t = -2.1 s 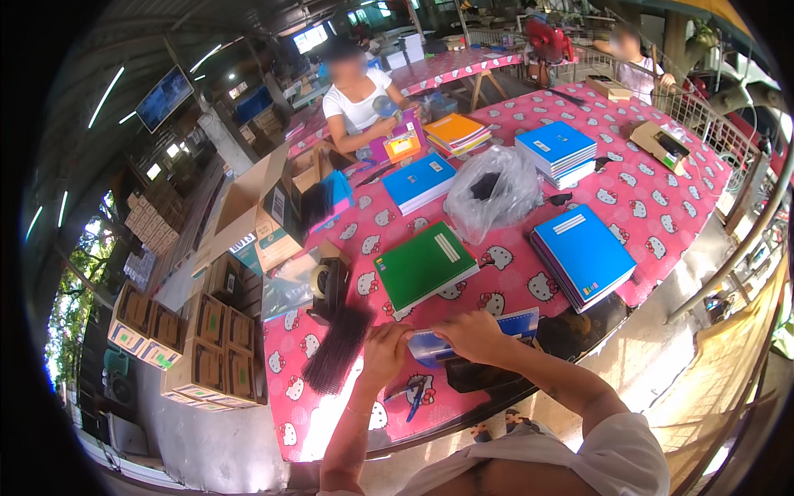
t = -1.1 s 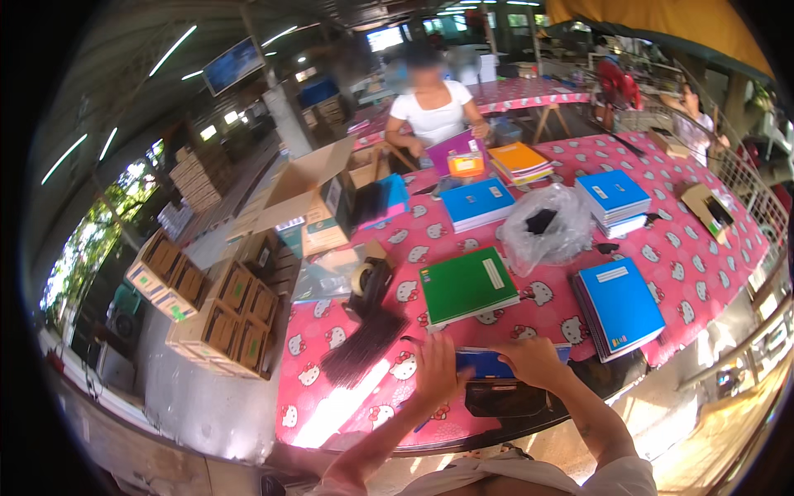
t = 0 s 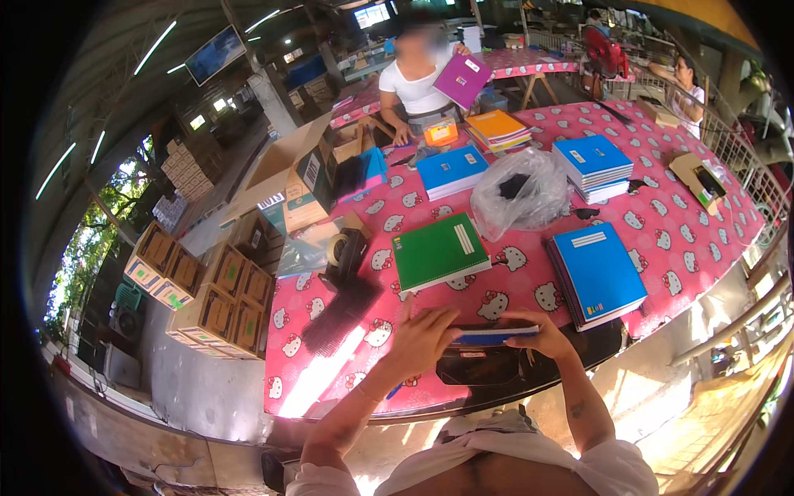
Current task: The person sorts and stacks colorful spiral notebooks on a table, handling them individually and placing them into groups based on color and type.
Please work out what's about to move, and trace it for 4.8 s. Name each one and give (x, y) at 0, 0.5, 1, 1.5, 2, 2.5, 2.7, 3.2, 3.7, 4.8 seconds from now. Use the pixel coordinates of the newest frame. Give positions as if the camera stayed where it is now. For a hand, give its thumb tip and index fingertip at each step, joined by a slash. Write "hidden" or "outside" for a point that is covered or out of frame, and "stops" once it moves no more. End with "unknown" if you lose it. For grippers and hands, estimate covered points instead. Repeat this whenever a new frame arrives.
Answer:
dark blue spiral notebook: (479, 334) (465, 332) (466, 331) (460, 328) (460, 323) (491, 346) (472, 339) (467, 346) (468, 351) (601, 256)
blue-handled pliers: (395, 389) (395, 389) (395, 389) (395, 389) (395, 389) (395, 389) (392, 377) (397, 357) (402, 345) (388, 354)
thin black spiral coil: (462, 325) (460, 319) (464, 315) (462, 312) (468, 306) (499, 335) (486, 322) (485, 329) (492, 334) (628, 236)
left hand: (457, 328)/(455, 319) (475, 362)/(455, 326) (490, 371)/(484, 335) (497, 359)/(490, 322) (528, 351)/(524, 308) (420, 345)/(424, 341) (403, 378)/(398, 362) (399, 339)/(417, 339) (410, 328)/(429, 330) (577, 262)/(565, 243)
right hand: (507, 348)/(500, 316) (502, 338)/(498, 326) (499, 338)/(494, 321) (496, 346)/(491, 326) (511, 343)/(509, 330) (448, 379)/(446, 370) (437, 356)/(433, 344) (441, 317)/(441, 307) (438, 320)/(441, 314) (630, 297)/(632, 284)

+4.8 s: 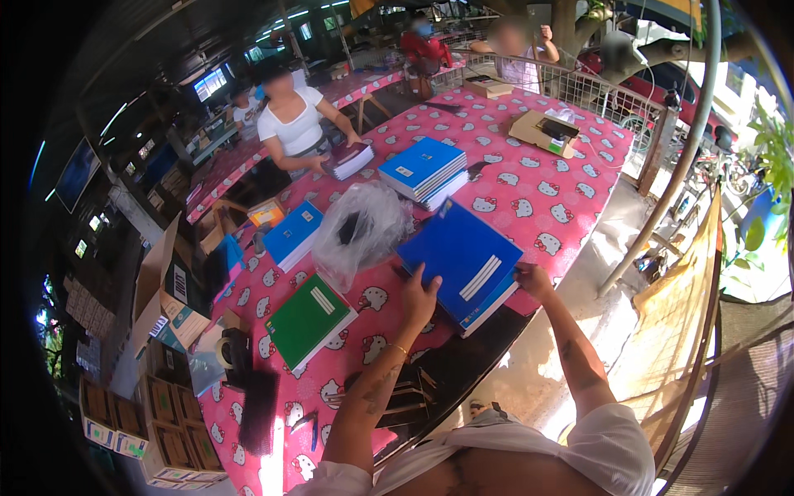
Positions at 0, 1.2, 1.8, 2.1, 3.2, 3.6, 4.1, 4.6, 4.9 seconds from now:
green spiral notebook: (309, 321) (382, 350) (405, 357) (385, 368) stops
thin black spiral coil: hidden hidden hidden hidden (273, 386) (288, 404) (289, 401) stops
left hand: (437, 276)/(420, 262) (333, 352)/(334, 338) (374, 377)/(381, 362) (366, 382)/(371, 362) (279, 394)/(276, 391) (304, 404)/(298, 397) (301, 395)/(301, 393) (308, 395)/(301, 385) (312, 397)/(306, 386)
right hand: (515, 276)/(512, 263) (411, 369)/(410, 352) (428, 372)/(428, 364) (424, 386)/(429, 352) (325, 398)/(315, 385) (318, 390)/(319, 384) (321, 391)/(320, 384) (320, 393)/(313, 386) (323, 392)/(322, 385)

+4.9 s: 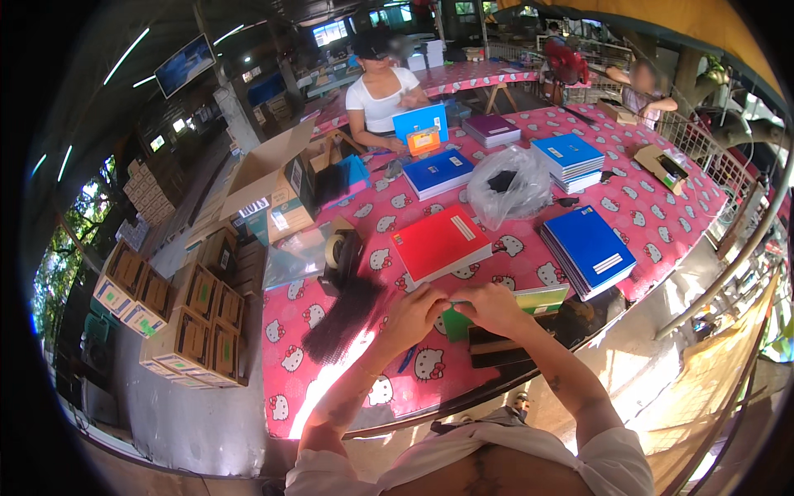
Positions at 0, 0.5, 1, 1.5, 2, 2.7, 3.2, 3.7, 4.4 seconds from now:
green spiral notebook: (509, 309) (509, 308) (512, 304) (511, 309) (503, 307) (494, 306) (514, 306) (493, 308) (491, 303)
thin black spiral coil: (422, 301) (424, 303) (441, 293) (441, 300) (458, 296) (467, 298) (495, 302) (491, 297) (492, 290)
left hand: (447, 307)/(444, 294) (450, 308)/(444, 299) (472, 311)/(449, 282) (477, 347)/(455, 314) (473, 311)/(446, 279) (487, 324)/(466, 290) (490, 308)/(483, 290) (496, 323)/(477, 290) (515, 296)/(494, 260)
right hand: (460, 306)/(459, 299) (469, 309)/(462, 300) (476, 304)/(468, 297) (477, 308)/(468, 297) (499, 306)/(500, 299) (492, 309)/(494, 300) (539, 312)/(533, 276) (523, 314)/(518, 301) (518, 315)/(513, 299)

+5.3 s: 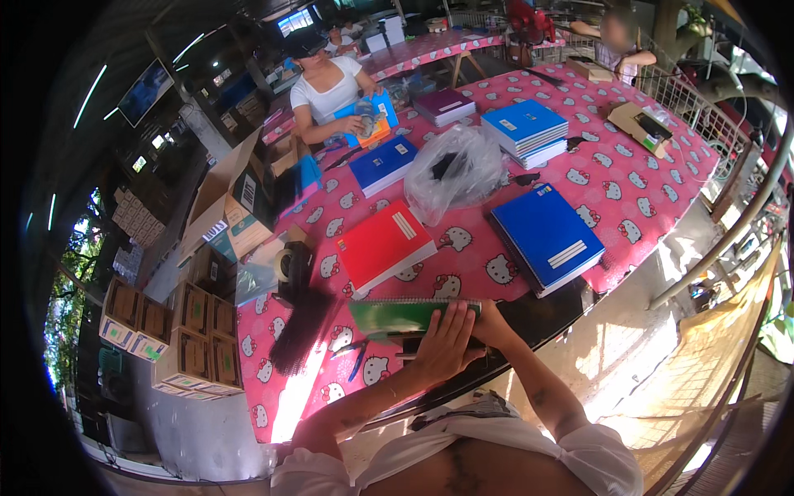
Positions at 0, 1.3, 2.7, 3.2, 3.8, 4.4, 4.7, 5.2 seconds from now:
green spiral notebook: (416, 317) (415, 324) (412, 322) (411, 327) (415, 328) (430, 315) (482, 256) (578, 170)
blue-handled pliers: (354, 356) (365, 351) (393, 381) (335, 366) (361, 349) (343, 369) stops
thin black spiral coil: (417, 301) (435, 301) (435, 301) (433, 302) (437, 304) (437, 298) (455, 218) (608, 147)
left hand: (481, 331)/(462, 289) (353, 339)/(374, 338) (389, 382)/(379, 364) (335, 354)/(349, 354) (360, 325)/(373, 324) (375, 329)/(364, 313) (438, 254)/(434, 234) (571, 151)/(570, 112)
right hand: (454, 319)/(452, 301) (383, 309)/(385, 301) (380, 304)/(388, 301) (383, 310)/(383, 301) (382, 310)/(386, 303) (559, 225)/(566, 206) (592, 244)/(597, 225) (606, 201)/(602, 183)

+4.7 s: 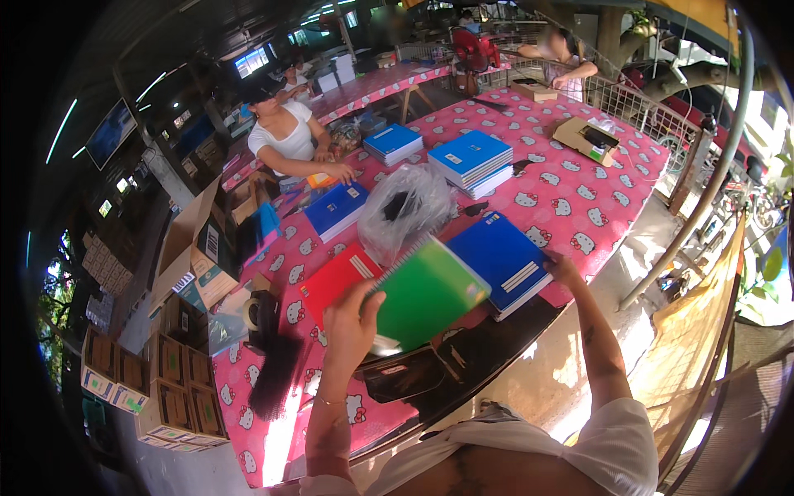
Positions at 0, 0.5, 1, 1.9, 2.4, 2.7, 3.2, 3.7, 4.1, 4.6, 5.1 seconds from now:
green spiral notebook: (424, 295) (509, 202) (504, 260) (493, 264) stops
red spiral notebook: (337, 280) (337, 280) (337, 280) (337, 280) (338, 284) (333, 283) (393, 324) (384, 352) (404, 344) (386, 355) (387, 352)
black wallet-like holder: (407, 374) (407, 374) (407, 374) (394, 370) (390, 369) (386, 373) (400, 382) stops
thin black spiral coil: (399, 262) (543, 172) hidden hidden hidden hidden hidden hidden hidden hidden hidden
thin black spiral coil: hidden hidden hidden hidden hidden hidden hidden hidden hidden (290, 349) (316, 369)
left hand: (388, 296)/(381, 279) (506, 182)/(501, 145) (478, 248)/(463, 225) (353, 321)/(348, 309) (352, 305)/(352, 298) (342, 299)/(341, 292) (363, 306)/(367, 295) (362, 361)/(364, 339) (334, 377)/(325, 360) (299, 352)/(293, 343) (327, 369)/(323, 362)
right hand: (543, 262)/(545, 244) (546, 223)/(541, 206) (548, 278)/(538, 285) (410, 375)/(401, 344) (411, 370)/(404, 347) (409, 371)/(402, 346) (434, 331)/(435, 312) (423, 350)/(424, 332) (427, 350)/(433, 325) (345, 373)/(335, 354) (341, 355)/(336, 350)

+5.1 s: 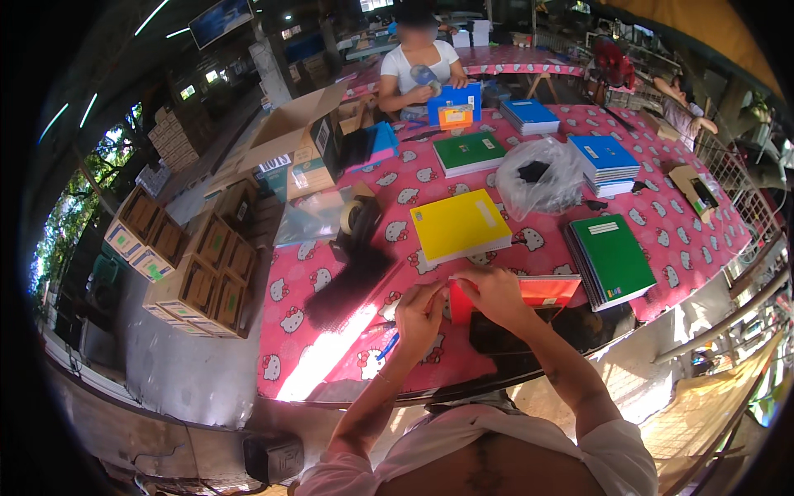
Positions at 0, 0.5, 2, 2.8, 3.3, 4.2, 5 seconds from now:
red spiral notebook: (516, 295) (517, 294) (517, 297) (511, 294) (508, 291) (503, 292) (498, 293)
thin black spiral coil: (429, 288) (424, 285) (435, 281) (446, 279) (462, 277) (473, 284) (498, 277)
left hand: (442, 292)/(441, 283) (443, 289)/(442, 283) (454, 286)/(452, 280) (474, 324)/(455, 289) (465, 288)/(460, 276) (499, 313)/(481, 278) (515, 324)/(497, 286)
right hand: (462, 283)/(460, 276) (463, 282)/(463, 279) (468, 291)/(460, 282) (483, 288)/(475, 273) (508, 287)/(503, 276) (509, 290)/(503, 283) (529, 300)/(526, 285)

